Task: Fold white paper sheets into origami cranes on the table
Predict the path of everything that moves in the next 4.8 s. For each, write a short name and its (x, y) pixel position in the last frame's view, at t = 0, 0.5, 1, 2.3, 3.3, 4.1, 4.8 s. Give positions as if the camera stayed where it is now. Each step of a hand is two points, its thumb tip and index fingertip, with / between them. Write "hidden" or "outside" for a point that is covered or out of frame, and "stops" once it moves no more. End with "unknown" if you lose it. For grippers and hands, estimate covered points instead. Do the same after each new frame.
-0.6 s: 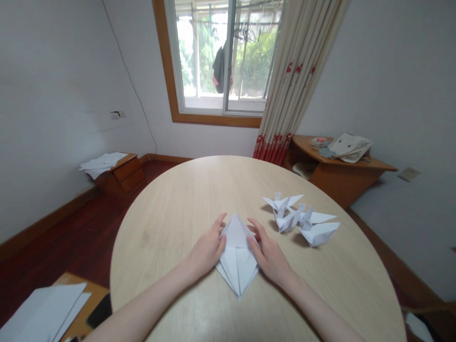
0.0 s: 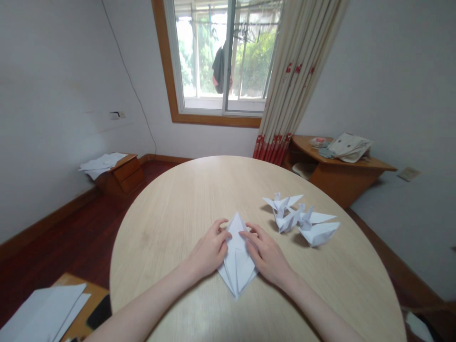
partly folded white paper sheet: (237, 255) (236, 255) (236, 256) (237, 245) (241, 238) (241, 242) (240, 243)
left hand: (223, 242)/(233, 241) (226, 246)/(232, 247) (229, 249)/(227, 252) (226, 249)/(234, 246) (233, 253)/(231, 252) (230, 248)/(224, 246) (232, 250)/(224, 246)
right hand: (249, 241)/(238, 235) (246, 246)/(233, 244) (243, 249)/(237, 255) (239, 269)/(242, 261) (245, 246)/(241, 249) (247, 245)/(249, 255) (244, 246)/(245, 251)

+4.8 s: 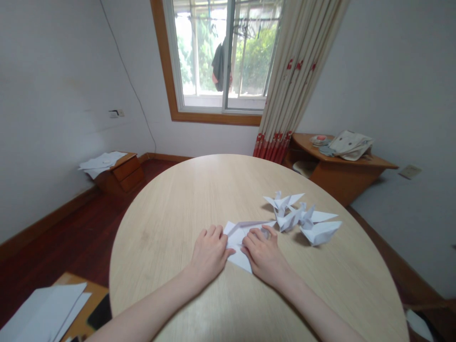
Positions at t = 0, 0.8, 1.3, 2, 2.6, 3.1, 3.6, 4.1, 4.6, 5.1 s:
partly folded white paper sheet: (240, 242) (240, 243) (240, 244) (233, 238) (235, 237) (232, 236) (233, 238) (235, 243) stops
left hand: (232, 249)/(224, 246) (221, 245)/(231, 244) (220, 245)/(239, 240) (217, 238)/(227, 236) (226, 251)/(234, 247) (226, 255)/(233, 253) (226, 254)/(230, 257) (227, 250)/(228, 255) (225, 245)/(236, 234) (220, 252)/(235, 238)
right hand: (245, 245)/(245, 250) (250, 245)/(243, 244) (254, 250)/(246, 248) (243, 248)/(237, 245) (247, 252)/(239, 249) (258, 244)/(248, 242) (259, 245)/(258, 253) (256, 248)/(252, 256) (254, 249)/(237, 236) (257, 260)/(235, 237)

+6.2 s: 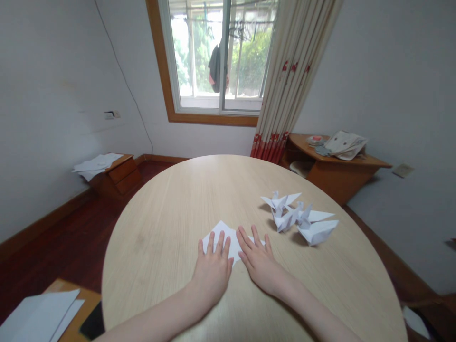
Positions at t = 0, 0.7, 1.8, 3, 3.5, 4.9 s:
partly folded white paper sheet: (230, 242) (231, 244) (229, 252) (228, 251) (227, 243) (231, 245)
left hand: (231, 257)/(230, 239) (231, 257)/(233, 245) (230, 248)/(228, 247) (221, 255)/(228, 245) (218, 248)/(236, 250) (230, 252)/(228, 236)
right hand: (240, 251)/(234, 232) (237, 256)/(233, 234) (237, 250)/(228, 238) (241, 252)/(231, 234) (240, 249)/(231, 232) (240, 253)/(232, 251)

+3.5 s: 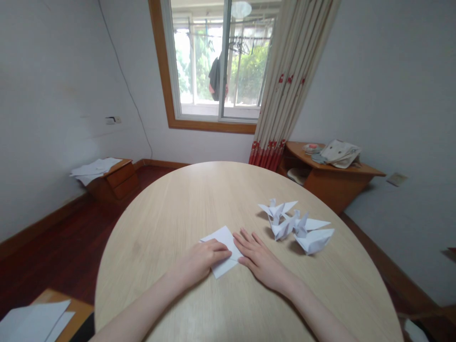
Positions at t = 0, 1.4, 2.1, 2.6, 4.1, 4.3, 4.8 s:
partly folded white paper sheet: (224, 251) (228, 253) (231, 244) (230, 249) (235, 251) stops
left hand: (215, 256)/(233, 258) (227, 260)/(225, 243) (214, 248)/(223, 243) (216, 250)/(226, 254) (229, 267)/(231, 265) stops
right hand: (238, 258)/(229, 240) (237, 262)/(230, 259) (235, 267)/(230, 276) (240, 264)/(227, 252) (240, 268)/(232, 267) (240, 269)/(232, 267) (238, 265)/(235, 263)

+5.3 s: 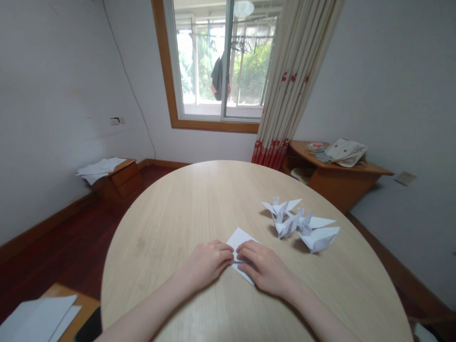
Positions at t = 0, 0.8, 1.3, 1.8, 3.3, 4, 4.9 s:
partly folded white paper sheet: (238, 251) (237, 256) (237, 257) (238, 257) (239, 249) (239, 248) (234, 238)
left hand: (233, 260)/(235, 264) (231, 257)/(232, 258) (231, 255)/(232, 252) (226, 260)/(231, 251) (214, 260)/(230, 261) (219, 251)/(229, 251) (209, 231)/(219, 215)
right hand: (239, 263)/(237, 264) (240, 255)/(237, 260) (240, 255)/(238, 257) (243, 256)/(242, 257) (244, 265)/(229, 257) (236, 268)/(231, 256) (247, 248)/(237, 244)

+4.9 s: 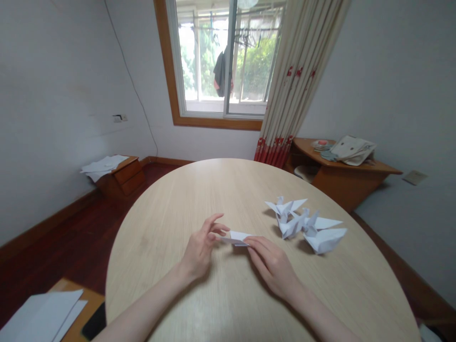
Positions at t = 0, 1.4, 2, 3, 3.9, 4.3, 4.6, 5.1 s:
partly folded white paper sheet: (238, 238) (241, 263) (238, 264) (237, 260) (240, 261) stops
left hand: (213, 232)/(222, 215) (234, 247)/(233, 251) (228, 248)/(227, 244) (236, 261)/(234, 252) (238, 296)/(239, 252) (238, 291)/(241, 251) (237, 290)/(240, 252) (239, 284)/(238, 250)
right hand: (251, 248)/(241, 244) (244, 248)/(241, 251) (244, 250)/(241, 239) (242, 255)/(231, 242) (248, 298)/(236, 244) unknown

